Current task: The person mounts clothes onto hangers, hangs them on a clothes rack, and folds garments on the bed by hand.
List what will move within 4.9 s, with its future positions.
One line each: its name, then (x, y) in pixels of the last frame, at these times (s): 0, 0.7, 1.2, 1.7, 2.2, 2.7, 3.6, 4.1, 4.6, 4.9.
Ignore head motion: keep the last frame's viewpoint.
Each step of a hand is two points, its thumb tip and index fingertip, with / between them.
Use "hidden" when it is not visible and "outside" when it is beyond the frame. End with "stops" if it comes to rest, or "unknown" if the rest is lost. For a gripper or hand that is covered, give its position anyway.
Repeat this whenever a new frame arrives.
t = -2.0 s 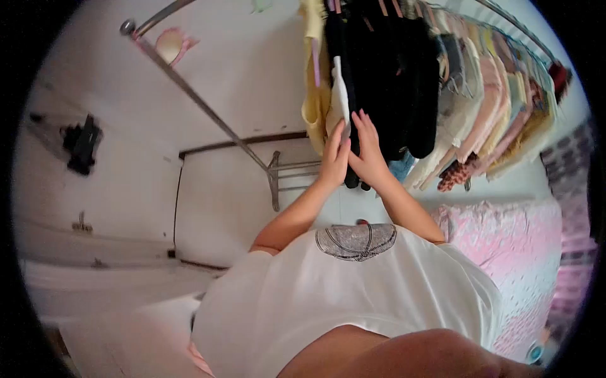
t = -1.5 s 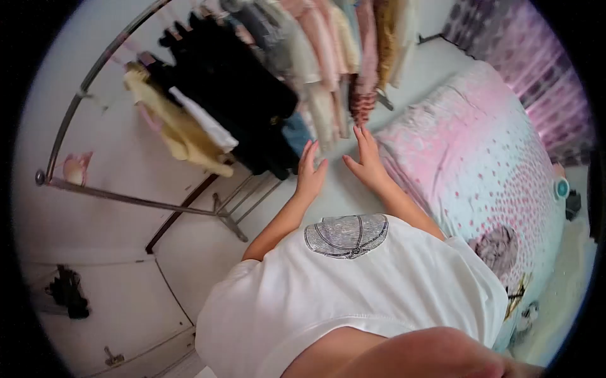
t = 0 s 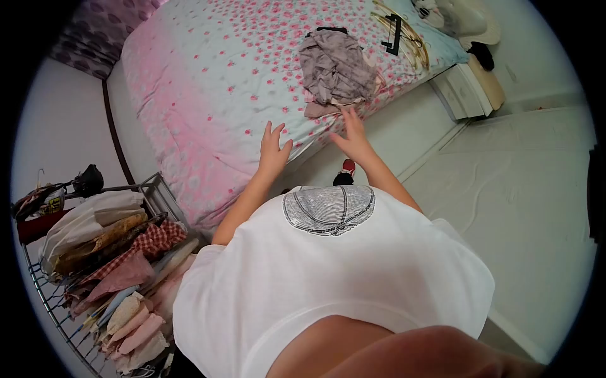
grey-mauve strappy garment: (335, 68) (335, 68) (332, 67) (331, 69) (326, 67) (331, 50) (387, 21) (356, 26) (366, 47) (364, 49)
left hand: (289, 142)/(281, 124) (345, 92)/(333, 81) (318, 86)/(308, 79) (329, 83)/(316, 74) (325, 76)/(323, 80) (363, 20)/(364, 21) (381, 28)/(382, 23) (350, 1)/outside (393, 24)/(389, 19) (371, 19)/(371, 22)
right hand: (330, 135)/(342, 110) (371, 89)/(373, 71) (361, 72)/(359, 55) (353, 54)/(342, 37) (349, 60)/(342, 49) (353, 40)/(348, 41) outside (399, 9)/(393, 8) (395, 12)/(388, 12) (394, 12)/(388, 12)

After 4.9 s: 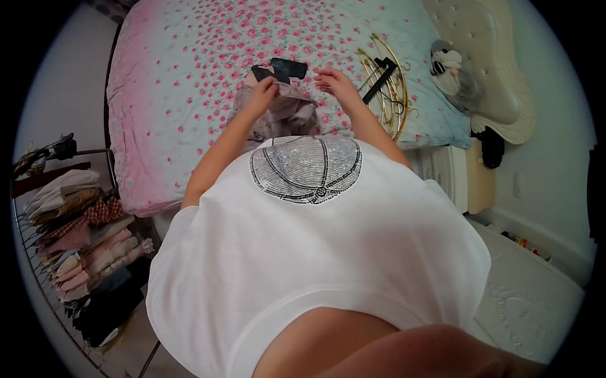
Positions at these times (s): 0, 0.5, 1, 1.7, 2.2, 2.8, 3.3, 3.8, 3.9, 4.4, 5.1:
grey-mauve strappy garment: (282, 113) (279, 107) (284, 102) (284, 104) (274, 114) (227, 137) (202, 136) (194, 132) (191, 132) (188, 138) (176, 141)
gold hanger with pink tips: (402, 83) (402, 83) (402, 83) (372, 59) (323, 49) (221, 96) (225, 91) (284, 75) (282, 73) (274, 74) (234, 70)
left hand: (278, 85)/(279, 88) (267, 84)/(270, 89) (262, 92)/(266, 96) (269, 88)/(273, 92) (252, 89)/(258, 91) (178, 107)/(178, 100) (178, 100)/(183, 98) (161, 98)/(168, 87) (162, 98)/(171, 87) (158, 113)/(155, 104) (152, 109)/(159, 100)
right hand: (322, 75)/(317, 72) (360, 111)/(362, 115) (380, 125)/(384, 130) (372, 85)/(372, 91) (339, 84)/(339, 86) (264, 119)/(266, 114) (228, 104)/(232, 98) (284, 75)/(286, 82) (281, 75)/(287, 84) (269, 74)/(282, 82) (238, 65)/(251, 66)

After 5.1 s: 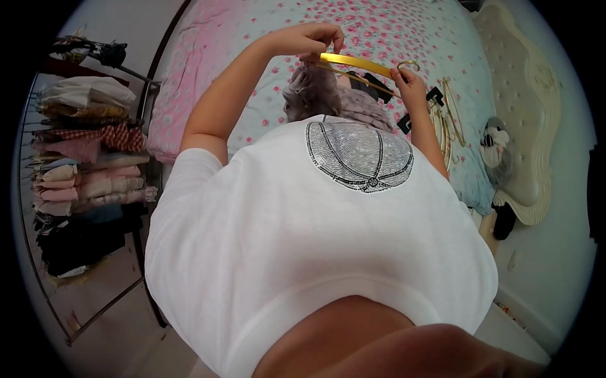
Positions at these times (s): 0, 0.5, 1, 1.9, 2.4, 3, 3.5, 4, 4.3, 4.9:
grey-mauve strappy garment: (327, 99) (350, 105) (361, 112) (338, 105) (331, 105) (331, 103) (341, 99) (333, 104) stops
gold hanger with pink tips: (374, 70) (369, 86) (380, 91) (380, 87) (370, 84) (391, 49) (364, 45) (394, 36) (385, 30) (373, 76)
left hand: (321, 54)/(333, 52) (328, 55)/(336, 50) (334, 58)/(340, 55) (338, 56)/(341, 56) (335, 61)/(339, 62) (332, 45)/(333, 42) (303, 47)/(307, 41) (347, 53)/(342, 48) (334, 51)/(329, 47) (306, 64)/(307, 55)
right hand: (391, 72)/(394, 78) (382, 85)/(386, 90) (389, 93)/(390, 100) (392, 89)/(392, 96) (378, 81)/(377, 85) (346, 81)/(353, 76) (370, 83)/(370, 80) (339, 82)/(341, 75) (356, 78)/(365, 66) (387, 87)/(389, 83)

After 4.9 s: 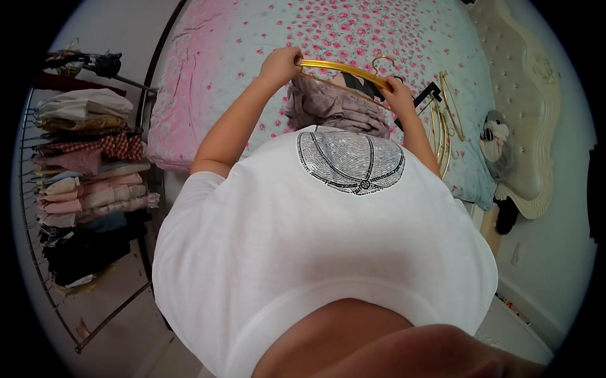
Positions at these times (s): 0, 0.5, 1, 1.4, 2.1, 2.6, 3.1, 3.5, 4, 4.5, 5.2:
gold hanger with pink tips: (365, 77) (372, 68) (378, 77) (376, 79) (372, 76) (375, 74) (374, 74) (370, 77) (368, 77) stops
left hand: (296, 69)/(297, 59) (296, 52)/(291, 29) (304, 63)/(309, 53) (304, 65)/(308, 55) (300, 60)/(305, 52) (308, 64)/(313, 58) (304, 63)/(308, 57) (303, 61)/(309, 57) (301, 61)/(311, 55) (300, 64)/(314, 58) (308, 74)/(313, 62)
right hand: (380, 88)/(382, 83) (388, 86)/(391, 86) (393, 93)/(394, 98) (392, 95)/(395, 102) (389, 95)/(390, 99) (388, 92)/(388, 95) (389, 93)/(389, 96) (385, 95)/(385, 98) (380, 98)/(381, 103) (376, 99)/(378, 101) (382, 97)/(381, 98)

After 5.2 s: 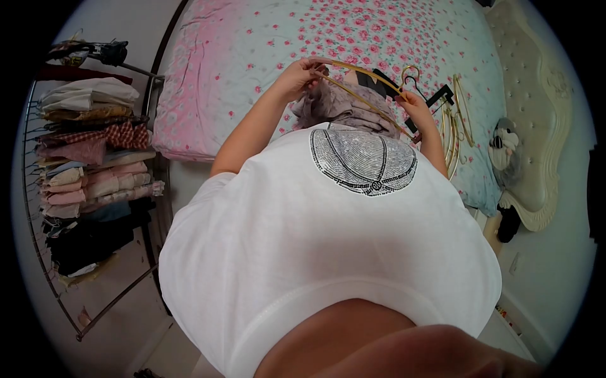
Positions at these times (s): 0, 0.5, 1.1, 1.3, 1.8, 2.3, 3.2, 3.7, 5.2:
gold hanger with pink tips: (379, 81) (381, 85) (383, 87) (383, 88) (454, 68) (396, 83) (387, 89) (389, 87) (393, 80)
left hand: (323, 74)/(328, 62) (318, 78)/(331, 66) (322, 85)/(335, 75) (326, 89)/(341, 80) (321, 77)/(329, 74) (320, 79)/(335, 65) (333, 82)/(335, 89) (328, 85)/(341, 73) (327, 65)/(331, 49)
right hand: (396, 101)/(396, 102) (397, 103)/(400, 104) (396, 102)/(400, 105) (401, 102)/(403, 102) (448, 84)/(446, 86) (409, 94)/(412, 95) (395, 96)/(400, 101) (399, 98)/(402, 102) (412, 88)/(417, 83)

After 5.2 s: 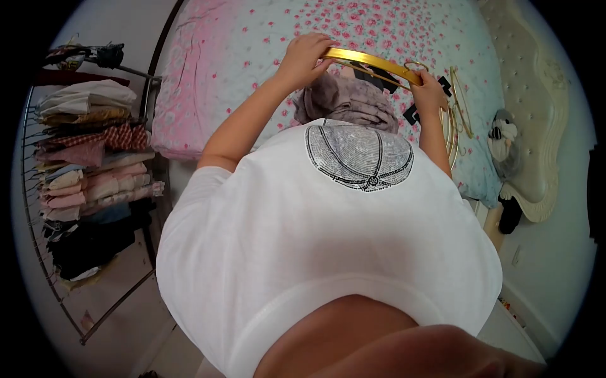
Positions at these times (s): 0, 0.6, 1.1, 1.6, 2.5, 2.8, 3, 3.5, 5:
grey-mauve strappy garment: (345, 101) (345, 105) (334, 107) (341, 114) (348, 110) (350, 113) (355, 114) (355, 117) (378, 112)
gold hanger with pink tips: (393, 70) (384, 53) (365, 57) (375, 67) (383, 52) (377, 51) (375, 50) (346, 59) (377, 77)
left hand: (328, 57)/(332, 40) (325, 54)/(317, 49) (305, 62)/(298, 58) (316, 72)/(310, 66) (320, 68)/(314, 62) (312, 63)/(307, 57) (309, 65)/(306, 60) (282, 68)/(278, 59) (315, 73)/(306, 78)
right hand: (411, 78)/(416, 74) (310, 98)/(308, 86) (343, 105)/(353, 96) (367, 102)/(378, 93) (376, 100)/(378, 96) (385, 115)/(390, 102) (402, 125)/(408, 117) (406, 131)/(410, 140) (441, 109)/(431, 100)

